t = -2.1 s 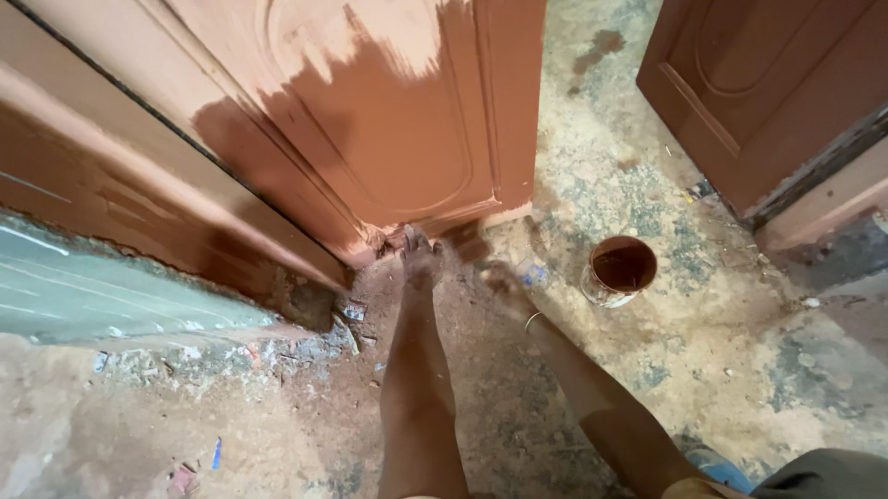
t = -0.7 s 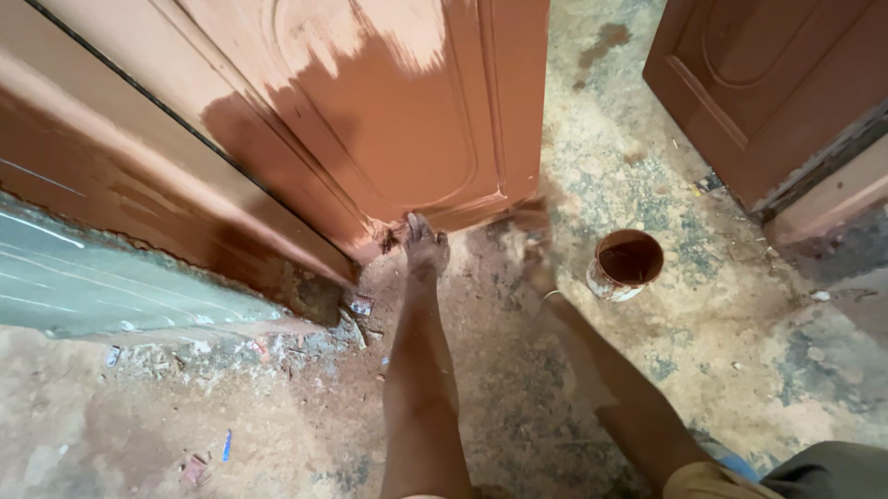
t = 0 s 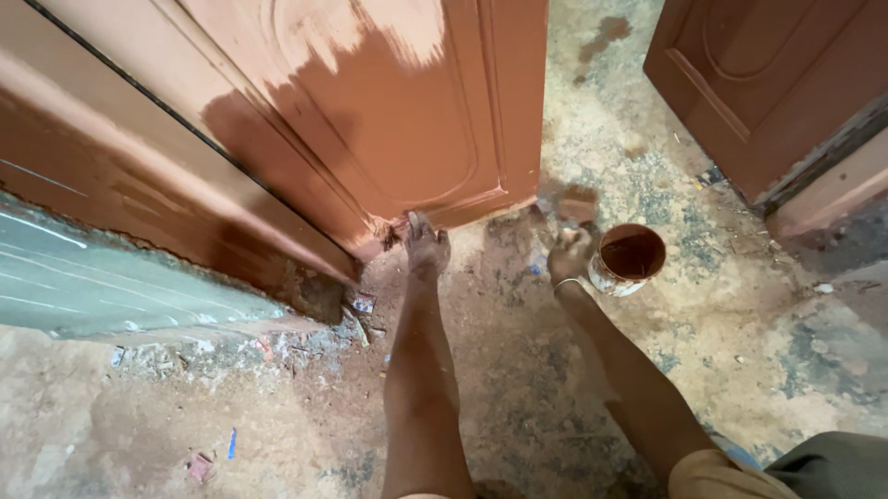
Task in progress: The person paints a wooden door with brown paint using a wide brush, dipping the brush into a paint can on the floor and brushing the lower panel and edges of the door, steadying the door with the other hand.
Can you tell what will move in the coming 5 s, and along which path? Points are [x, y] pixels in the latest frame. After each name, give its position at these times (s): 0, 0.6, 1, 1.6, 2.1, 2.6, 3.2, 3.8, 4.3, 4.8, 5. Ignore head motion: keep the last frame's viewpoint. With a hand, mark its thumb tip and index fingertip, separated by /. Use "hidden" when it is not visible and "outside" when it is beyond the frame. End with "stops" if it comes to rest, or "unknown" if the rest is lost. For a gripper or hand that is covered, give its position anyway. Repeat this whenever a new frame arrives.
wide paint brush with wooden handle: [574, 215] [544, 224] [487, 241] [565, 217] [492, 239] [478, 242] [573, 211] [468, 231] [520, 216] [393, 262] [454, 241]
left hand: [449, 217]/[413, 193] [447, 216]/[410, 189] [450, 211]/[413, 186] [447, 215]/[410, 189] [441, 220]/[406, 195] [450, 211]/[418, 183] [457, 223]/[436, 215] [483, 228]/[489, 244] [528, 226]/[530, 245] [435, 260]/[435, 262] [467, 245]/[467, 244]
right hand: [565, 208]/[577, 205] [542, 213]/[544, 214] [478, 247]/[477, 236] [545, 213]/[554, 207] [479, 244]/[490, 219] [470, 245]/[471, 224] [554, 230]/[568, 211] [483, 283]/[465, 238] [565, 216]/[548, 167] [562, 200]/[557, 149] [572, 200]/[566, 148]

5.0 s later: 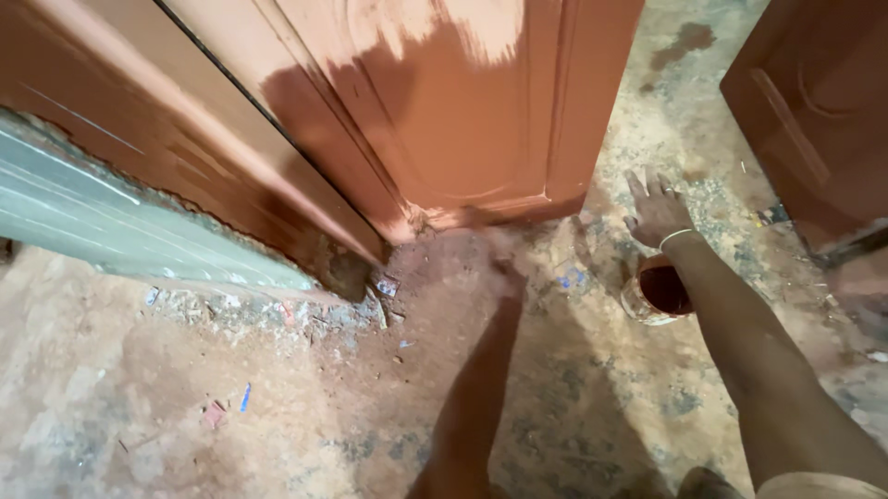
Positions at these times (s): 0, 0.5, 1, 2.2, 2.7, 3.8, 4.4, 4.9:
wide paint brush with wooden handle: [488, 238] [521, 240] [450, 239] [573, 228] [437, 245] [553, 229] [537, 185] [543, 223]
left hand: [502, 245]/[501, 243] [523, 243]/[518, 237] [465, 239]/[446, 231] [549, 251]/[557, 244] [457, 246]/[451, 244] [557, 242]/[557, 212] [551, 229]/[537, 206] [548, 240]/[541, 214]
right hand: [620, 216]/[623, 161] [606, 226]/[606, 173] [597, 212]/[601, 159] [590, 207]/[591, 147] [598, 207]/[599, 149] [604, 210]/[607, 156] stops

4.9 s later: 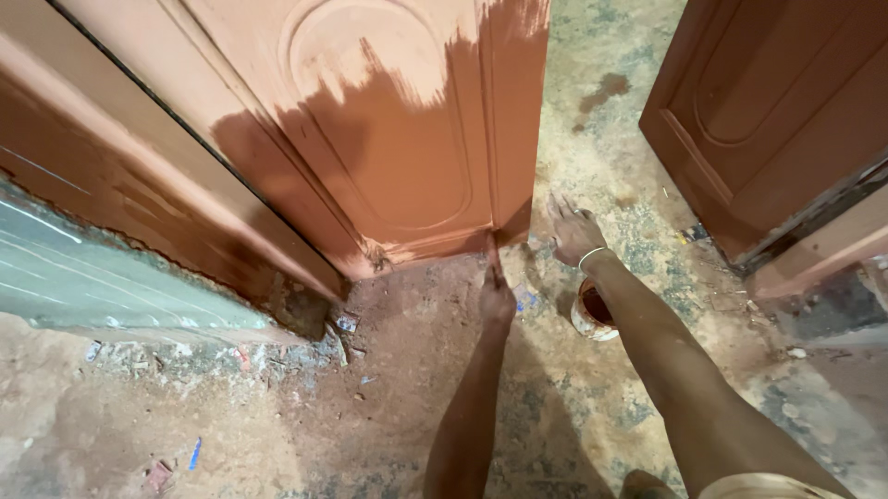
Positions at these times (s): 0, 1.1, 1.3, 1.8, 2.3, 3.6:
wide paint brush with wooden handle: [493, 252] [498, 219] [507, 153] [499, 268] [512, 143] [496, 203]
left hand: [498, 267]/[490, 244] [517, 244]/[495, 219] [519, 222]/[487, 200] [503, 273]/[491, 266] [525, 215]/[504, 193] [503, 237]/[494, 214]

